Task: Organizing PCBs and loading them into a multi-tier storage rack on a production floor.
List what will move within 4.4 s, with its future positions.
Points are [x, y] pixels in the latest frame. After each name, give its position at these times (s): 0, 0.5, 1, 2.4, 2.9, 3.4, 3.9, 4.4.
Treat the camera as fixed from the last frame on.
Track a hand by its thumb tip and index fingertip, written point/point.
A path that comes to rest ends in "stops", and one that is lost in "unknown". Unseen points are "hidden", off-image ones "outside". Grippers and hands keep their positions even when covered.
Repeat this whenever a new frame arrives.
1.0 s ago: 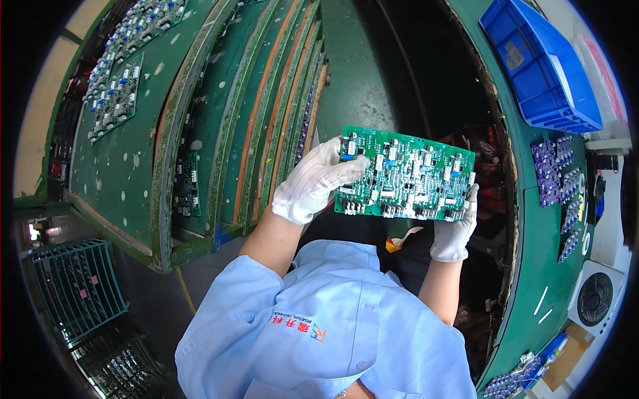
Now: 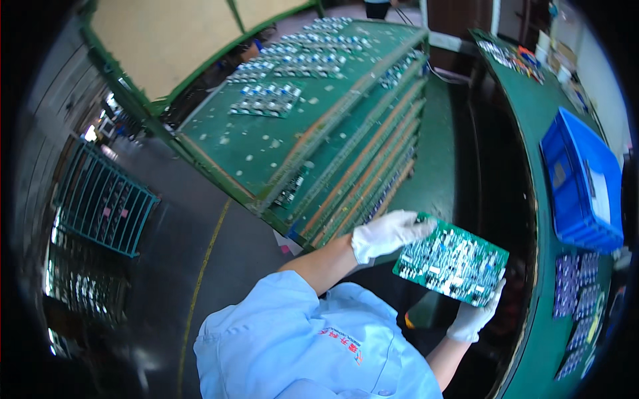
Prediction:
green circuit board panel: [451, 259] [315, 147] [206, 112] [250, 151] [229, 141] stops
left hand: [432, 229]/[433, 234] [253, 124]/[264, 126] [179, 125]/[184, 127] [234, 103]/[228, 117] [263, 163]/[269, 152] [402, 201]/[402, 201] [354, 97]/[339, 93] [345, 67]/[328, 70]
right hand: [500, 286]/[497, 266] [493, 268]/[472, 261] [491, 283]/[473, 276] [455, 262]/[443, 262] [466, 293]/[457, 289] [465, 314]/[456, 307] [452, 250]/[446, 252] [427, 240]/[422, 244]

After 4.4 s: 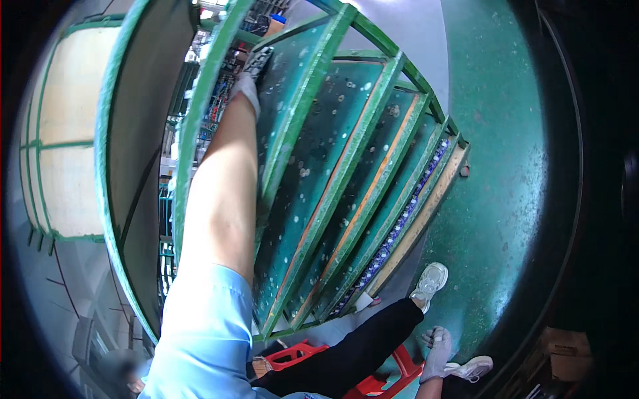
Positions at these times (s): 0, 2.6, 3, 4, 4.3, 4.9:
right hand: [440, 329]/[434, 329] [471, 382]/[469, 380] [455, 360]/[468, 331] [156, 78]/[158, 60] [167, 65]/[167, 48] [108, 260]/[88, 232]

